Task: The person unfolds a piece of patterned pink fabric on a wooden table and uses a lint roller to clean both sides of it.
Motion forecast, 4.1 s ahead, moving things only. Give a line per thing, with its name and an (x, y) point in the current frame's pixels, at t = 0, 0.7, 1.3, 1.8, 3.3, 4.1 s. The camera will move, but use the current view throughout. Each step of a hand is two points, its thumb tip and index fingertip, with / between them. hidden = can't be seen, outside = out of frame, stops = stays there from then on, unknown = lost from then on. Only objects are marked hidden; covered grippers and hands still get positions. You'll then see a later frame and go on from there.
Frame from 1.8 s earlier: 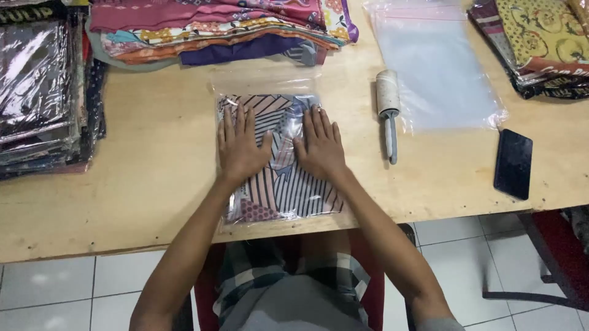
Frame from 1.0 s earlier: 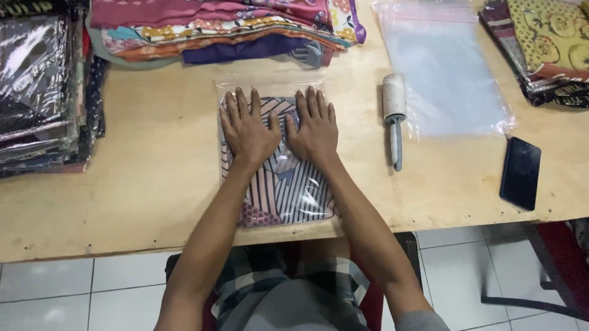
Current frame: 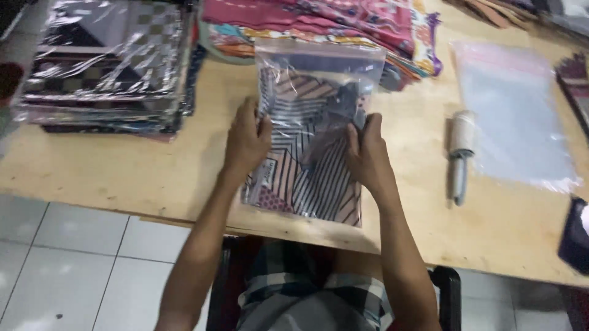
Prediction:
striped fabric in clear plastic bag: (308, 138) (129, 28) (139, 42) stops
left hand: (266, 116)/(261, 103) outside (101, 32)/(87, 13) (109, 21)/outside (200, 11)/outside (379, 31)/(381, 13)
right hand: (350, 127)/(360, 126) (183, 3)/outside (141, 45)/(164, 33) (135, 19)/outside (260, 23)/(262, 0) (400, 38)/(408, 18)

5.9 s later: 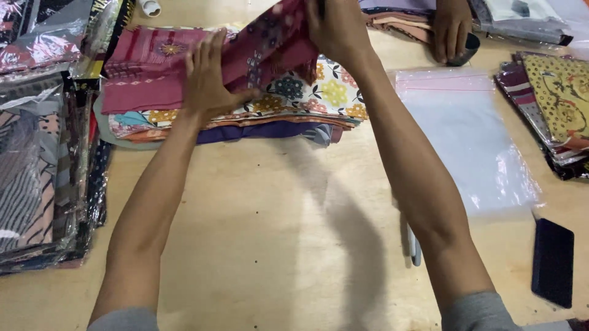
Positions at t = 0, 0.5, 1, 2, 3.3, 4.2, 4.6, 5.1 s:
pink patterned fabric: (230, 60) (238, 25) (257, 119) (252, 303) (245, 281) outside (237, 303) (248, 284)
lint roller: (411, 234) (411, 234) (411, 234) (411, 234) (411, 234) (411, 234) (411, 234) (415, 205)
left hand: (260, 91)/(225, 31) (179, 39)/(162, 4) (118, 67)/(112, 60) (177, 227)/(174, 203) (181, 244)/(169, 219) (237, 276)/(255, 263) (191, 278)/(190, 275) (189, 278)/(192, 260)

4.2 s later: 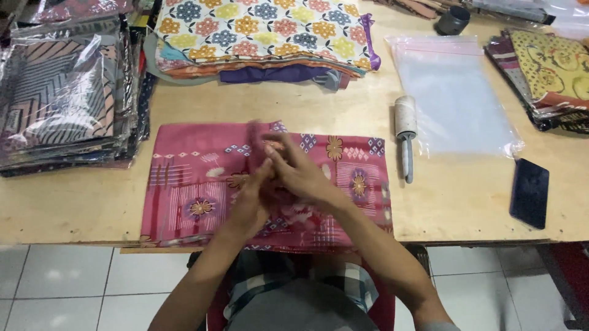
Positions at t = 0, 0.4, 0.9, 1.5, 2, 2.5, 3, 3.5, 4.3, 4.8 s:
pink patterned fabric: (267, 188) (265, 189) (269, 191) (267, 189) (275, 187) (279, 188) (277, 189) (275, 192) (288, 184) (294, 79)
lint roller: (406, 134) (406, 134) (413, 136) (441, 127) stops
left hand: (269, 156)/(282, 154) (225, 176)/(224, 174) (220, 186)/(222, 174) (242, 182)/(246, 172) (342, 196)/(344, 171) (182, 217)/(167, 214) (148, 216)/(146, 215) (150, 217)/(151, 225) (155, 162)/(163, 158) (143, 48)/(148, 55)
right hand: (271, 143)/(265, 136) (358, 151)/(367, 140) (418, 169)/(426, 165) (444, 160)/(461, 156) (400, 167)/(370, 179) (343, 181)/(348, 165) (384, 197)/(385, 196) (386, 216)/(394, 217) (442, 174)/(450, 171) (461, 76)/(473, 65)

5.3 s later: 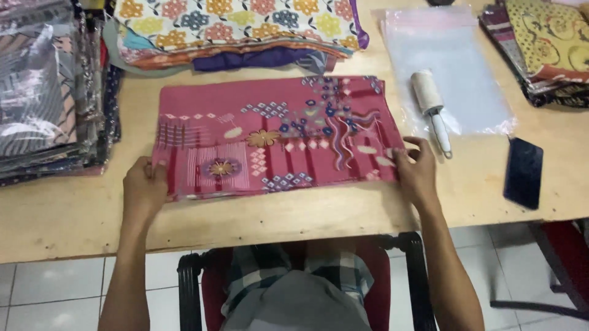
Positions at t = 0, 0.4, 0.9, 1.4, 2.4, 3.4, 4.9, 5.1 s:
pink patterned fabric: (278, 138) (281, 172) (284, 170) stops
lint roller: (433, 110) (433, 110) (433, 110) (433, 110) (433, 110) (433, 110) (436, 104) (444, 109)
left hand: (160, 166)/(164, 168) (157, 188)/(150, 187) (187, 116)/(185, 113) (179, 113)/(175, 112) (235, 144)/(206, 121) (225, 154)/(195, 132) (228, 158)/(200, 134) (228, 158)/(203, 133)
right hand: (397, 151)/(407, 139) (403, 183)/(414, 173) (378, 111)/(385, 108) (384, 99)/(389, 99) (343, 129)/(357, 107) (366, 164)/(376, 143) (434, 132)/(448, 124) (439, 134)/(449, 129)

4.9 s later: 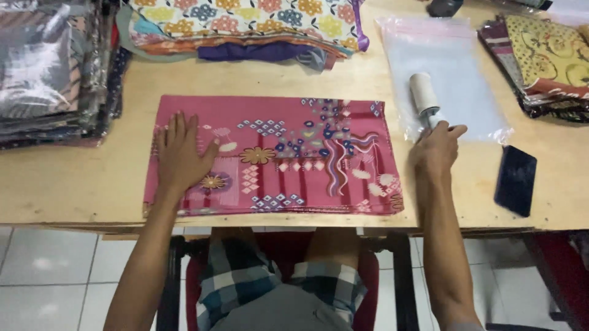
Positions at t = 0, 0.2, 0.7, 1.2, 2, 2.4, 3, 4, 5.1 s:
lint roller: (429, 111) (435, 114) (295, 204) (396, 198) (328, 204) (398, 201) (290, 228) (277, 232) (400, 204)
left hand: (220, 144)/(195, 119) (219, 143)/(197, 118) (239, 176)/(219, 139) (241, 176)/(216, 139) (242, 178)/(217, 140) (241, 178)/(216, 141) (257, 157)/(281, 160) (240, 146)/(274, 148) (246, 176)/(232, 142)
right hand: (425, 137)/(440, 131) (428, 136)/(438, 132) (293, 224)/(301, 231) (385, 211)/(389, 228) (327, 223)/(332, 230) (390, 215)/(394, 232) (298, 243)/(298, 241) (274, 246)/(270, 246) (393, 213)/(394, 231)

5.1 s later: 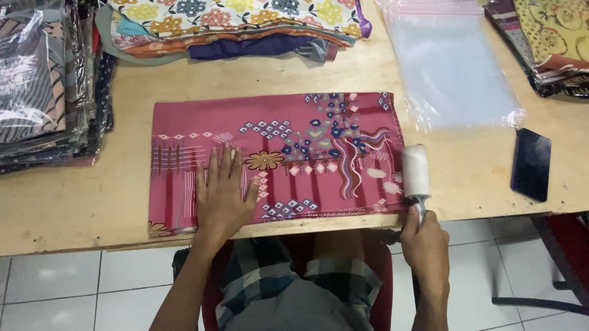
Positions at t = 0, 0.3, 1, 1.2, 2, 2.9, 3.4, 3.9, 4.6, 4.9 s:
lint roller: (418, 196) (376, 195) (414, 198) (422, 193) (354, 157) (293, 136) (404, 121) (320, 187) (354, 188) (341, 203)
left hand: (257, 181)/(239, 145) (253, 176)/(238, 145) (261, 174)/(244, 141) (261, 174)/(244, 142) (256, 155)/(239, 127) (240, 135)/(215, 110) (238, 132)/(216, 110) (251, 166)/(230, 137) stops
right hand: (413, 208)/(414, 224) (373, 212)/(372, 211) (410, 210)/(411, 228) (415, 205)/(416, 221) (353, 174)/(363, 184) (294, 153)/(308, 156) (395, 136)/(402, 150) (319, 205)/(330, 218) (352, 208)/(354, 217) (339, 221)/(345, 233)

